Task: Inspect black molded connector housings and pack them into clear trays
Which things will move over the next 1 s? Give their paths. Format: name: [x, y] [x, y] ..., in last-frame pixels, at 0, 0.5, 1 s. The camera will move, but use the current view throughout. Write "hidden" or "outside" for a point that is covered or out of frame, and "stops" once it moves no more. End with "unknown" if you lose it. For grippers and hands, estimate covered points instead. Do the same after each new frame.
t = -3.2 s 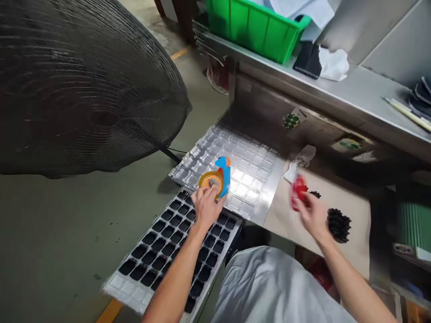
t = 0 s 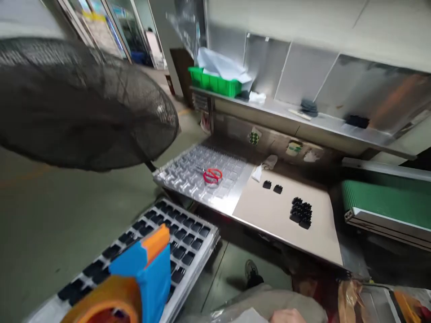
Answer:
blue and orange tape dispenser: hidden [234, 122] [239, 130]
white package in clear plastic bag: [259, 310] outside outside

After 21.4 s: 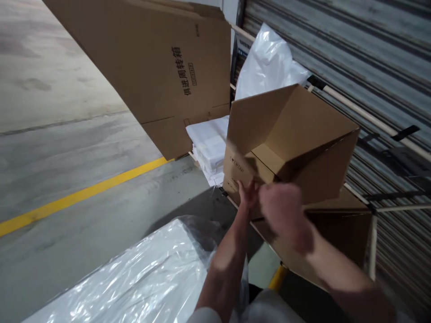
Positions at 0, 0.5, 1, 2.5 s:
white package in clear plastic bag: [145, 283] [145, 283] [145, 283] [268, 256]

